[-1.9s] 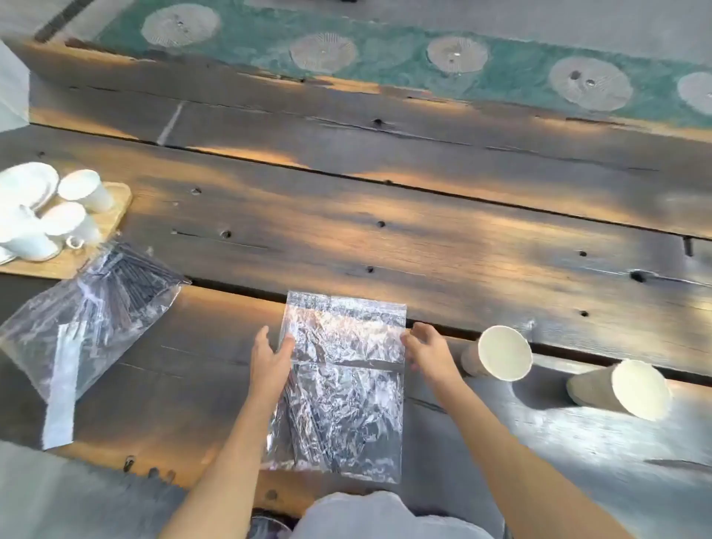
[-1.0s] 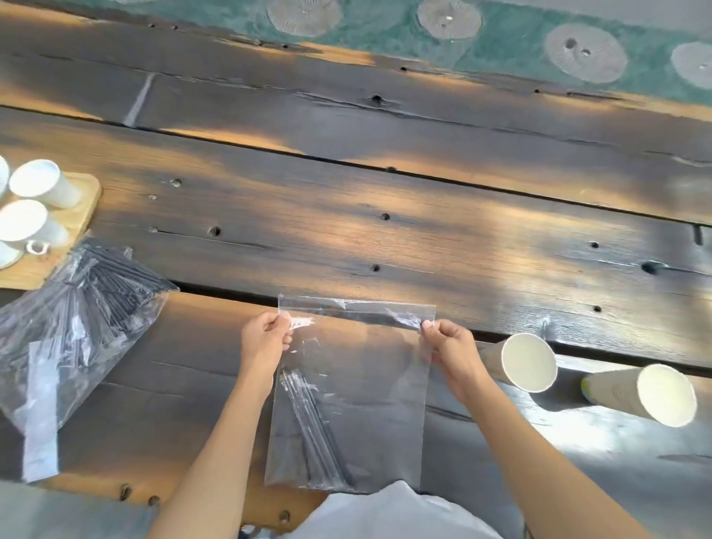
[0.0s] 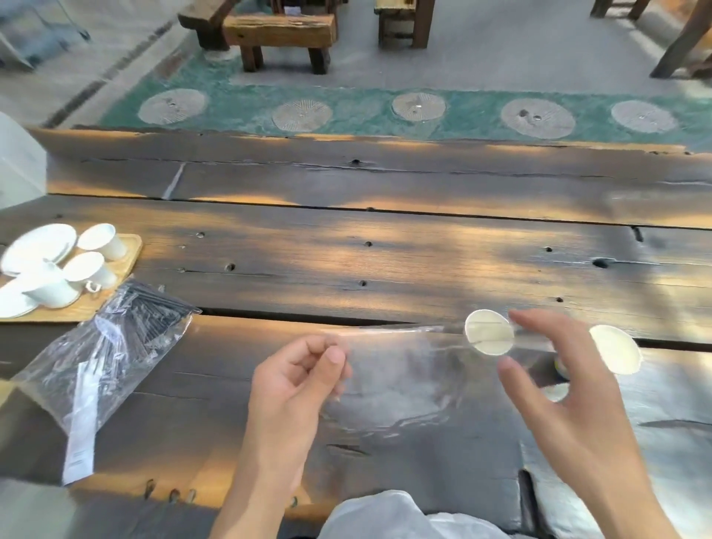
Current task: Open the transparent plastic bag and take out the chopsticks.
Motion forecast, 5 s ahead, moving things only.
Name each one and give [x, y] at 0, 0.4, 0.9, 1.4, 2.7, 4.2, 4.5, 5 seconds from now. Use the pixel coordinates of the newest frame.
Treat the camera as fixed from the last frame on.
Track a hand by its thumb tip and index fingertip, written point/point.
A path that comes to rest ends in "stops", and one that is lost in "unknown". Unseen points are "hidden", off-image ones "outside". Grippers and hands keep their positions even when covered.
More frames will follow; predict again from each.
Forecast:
transparent plastic bag: [406, 378] [396, 403] [395, 435] [402, 428] [379, 361] [422, 373] [417, 369] [418, 294]
left hand: [346, 350]/[352, 356] [378, 364]/[383, 363] [369, 381]/[376, 375] [339, 387]/[348, 378] [252, 303]/[262, 297] [394, 298]/[389, 318] [359, 267]/[365, 298] [302, 316]/[295, 313]
right hand: [498, 353]/[503, 317] [388, 347]/[391, 345] [364, 375]/[368, 367] [405, 323]/[414, 347] [470, 306]/[461, 326] [442, 324]/[444, 353] [455, 318]/[447, 344] [494, 233]/[465, 249]

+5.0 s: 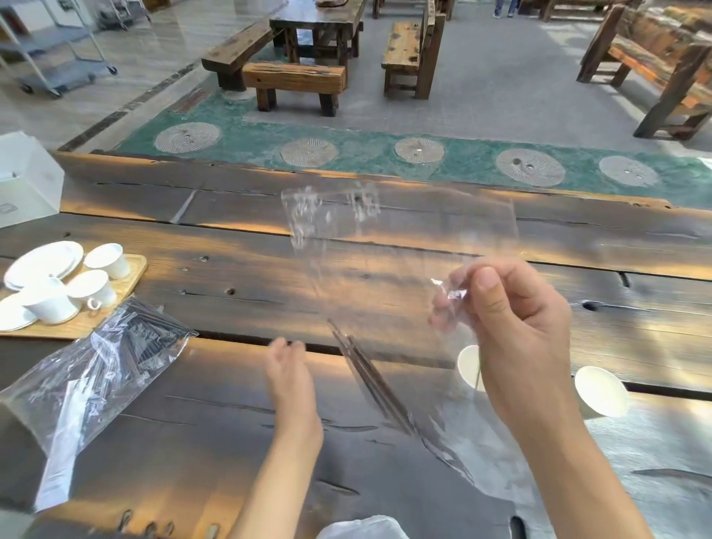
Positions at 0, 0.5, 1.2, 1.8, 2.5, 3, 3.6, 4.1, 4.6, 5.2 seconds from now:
transparent plastic bag: [412, 322] [518, 317] [493, 299] [437, 321] [381, 346] [371, 360] [368, 364] [398, 382] [403, 364] [411, 368]
bunch of black chopsticks: [373, 378] [465, 369] [378, 323] [368, 321] [332, 333] [318, 334] [313, 339] [330, 344] [343, 340] [367, 342]
bunch of clear-wrapped chopsticks: [378, 383] [469, 374] [381, 329] [372, 327] [336, 338] [322, 339] [317, 344] [335, 349] [348, 345] [375, 345]
left hand: [301, 341]/[293, 338] [434, 363]/[464, 391] [381, 349]/[372, 310] [361, 350]/[362, 314] [320, 367]/[331, 332] [304, 370]/[315, 337] [297, 367]/[308, 336] [315, 368]/[329, 340] [329, 342]/[329, 323] [342, 342]/[343, 340]
right hand: [480, 271]/[455, 284] [598, 259]/[582, 263] [642, 295]/[645, 286] [562, 263]/[548, 239] [472, 245]/[459, 236] [450, 243]/[446, 252] [442, 317]/[412, 308] [392, 357]/[365, 344] [368, 352]/[368, 349] [374, 323]/[366, 328]

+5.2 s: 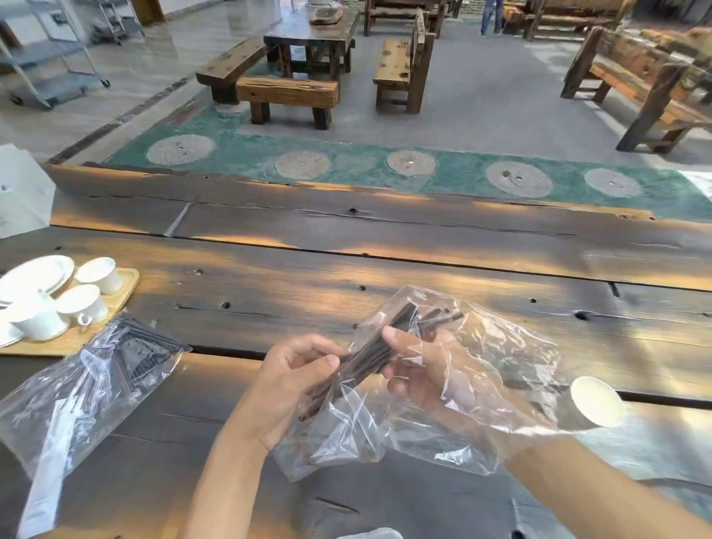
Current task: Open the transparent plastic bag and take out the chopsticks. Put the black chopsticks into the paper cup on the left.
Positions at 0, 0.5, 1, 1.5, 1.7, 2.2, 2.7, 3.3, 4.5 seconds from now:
transparent plastic bag: [412, 383] [405, 393] [379, 385] [303, 355] [287, 370] [261, 400] [259, 404] [257, 385] [257, 385]
bunch of black chopsticks: [367, 358] [379, 359] [409, 350] [447, 319] [431, 319] [392, 358] [398, 434] [404, 438] [412, 436]
bunch of clear-wrapped chopsticks: [375, 360] [390, 359] [422, 348] [462, 317] [448, 318] [406, 350] [396, 436] [386, 423] [386, 423]
left hand: [343, 358]/[343, 355] [338, 343]/[350, 355] [293, 336]/[303, 345] [246, 379]/[249, 379] [237, 407]/[238, 405] [235, 441]/[233, 442] [211, 444]/[195, 466] [325, 394]/[332, 387] [385, 438]/[378, 438]
right hand: [374, 339]/[366, 343] [392, 340]/[384, 333] [422, 331]/[413, 335] [460, 309]/[456, 309] [451, 308]/[448, 308] [407, 340]/[404, 341] [397, 408]/[404, 408] [433, 424]/[429, 420] [417, 434]/[423, 438]

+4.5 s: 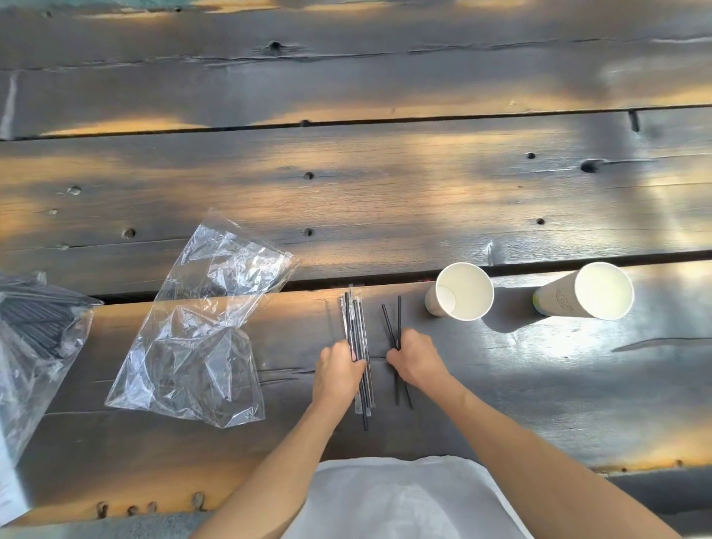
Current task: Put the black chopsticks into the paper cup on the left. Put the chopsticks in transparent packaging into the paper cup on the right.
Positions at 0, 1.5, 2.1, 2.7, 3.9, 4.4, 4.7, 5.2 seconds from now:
bunch of black chopsticks: [389, 353] [364, 343] [430, 306] [464, 305] [475, 288] stops
bunch of clear-wrapped chopsticks: [358, 351] [358, 351] [358, 351] [358, 351] [358, 351] [357, 350] [364, 351] [393, 327]
left hand: [360, 359]/[353, 362] [363, 345]/[377, 353] [391, 351]/[409, 371] [445, 345]/[450, 338] [330, 351]/[336, 342] [336, 344]/[339, 330] [355, 348]/[359, 331] [382, 325]/[383, 319]
right hand: [395, 351]/[401, 353] [357, 344]/[357, 345] [428, 287]/[434, 297] [483, 296]/[479, 306] [477, 231]/[460, 236] [368, 334]/[365, 338] [359, 344]/[358, 342] [375, 315]/[380, 324]

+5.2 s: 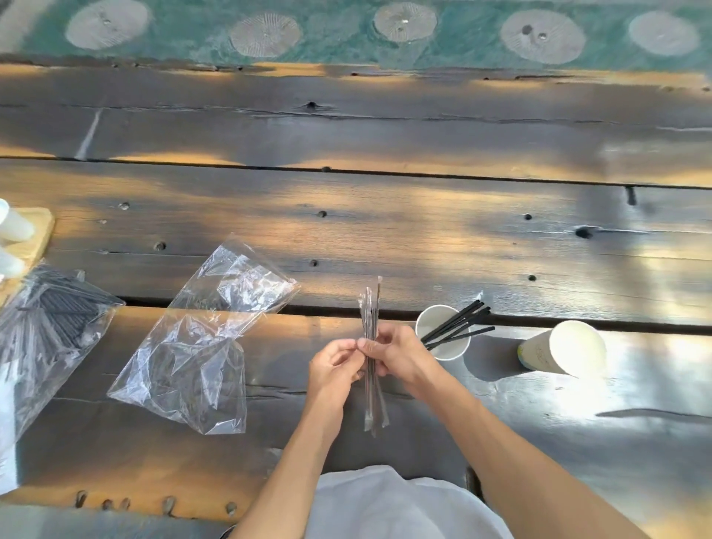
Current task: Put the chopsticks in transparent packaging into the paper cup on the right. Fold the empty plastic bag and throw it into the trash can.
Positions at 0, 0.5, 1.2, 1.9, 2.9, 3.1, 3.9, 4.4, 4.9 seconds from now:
transparent plastic bag: [200, 342] [200, 342] [200, 342] [200, 342] [200, 342] [200, 342] [276, 352] [299, 349] [301, 386]
bunch of clear-wrapped chopsticks: [372, 356] [577, 358] [685, 350] [600, 344] [581, 339] stops
left hand: [363, 353]/[364, 348] [457, 378]/[463, 390] [447, 431]/[424, 373] [443, 430]/[424, 372] [217, 440]/[206, 448] [198, 419]/[203, 419] [251, 414]/[267, 415] [252, 434]/[259, 431] [248, 373]/[254, 377]
right hand: [356, 343]/[360, 352] [564, 339]/[565, 342] [658, 339]/[656, 341] [613, 334]/[613, 321] [350, 405]/[341, 407] [330, 404]/[322, 408] [345, 401]/[345, 407] [371, 408]/[369, 411] [388, 417]/[384, 420]

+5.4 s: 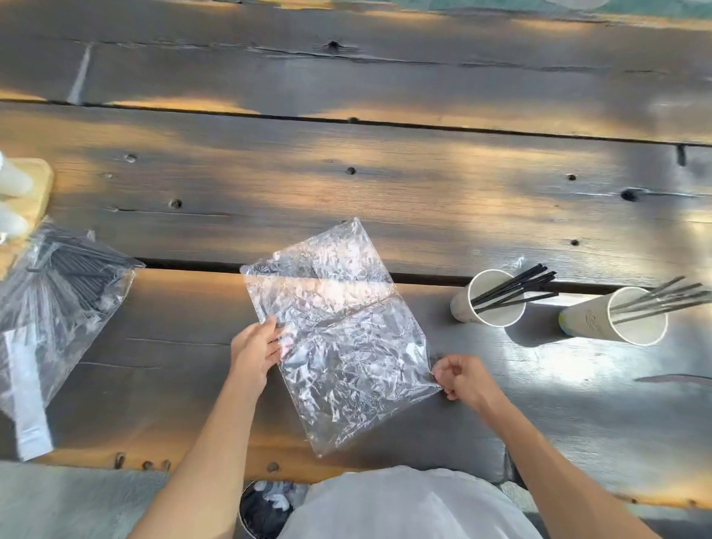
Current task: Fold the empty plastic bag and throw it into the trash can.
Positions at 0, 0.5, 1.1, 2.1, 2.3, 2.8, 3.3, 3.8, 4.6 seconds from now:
transparent plastic bag: [339, 333] [340, 327] [337, 319] [340, 350] [340, 357] [346, 370] [359, 372] [352, 366] [354, 360]
left hand: [277, 322]/[278, 325] [279, 309]/[278, 307] [271, 299]/[274, 296] [268, 298]/[278, 307] [274, 325]/[274, 314] [270, 318]/[263, 316] [287, 326]/[287, 325] [284, 336]/[285, 323] [283, 332]/[273, 315]
right hand: [443, 378]/[437, 381] [437, 357]/[445, 374] [407, 291]/[402, 289] [417, 275]/[395, 309] [414, 286]/[396, 316] [410, 300]/[398, 324] [408, 303]/[400, 304] [415, 329]/[403, 310] [424, 313]/[419, 303]

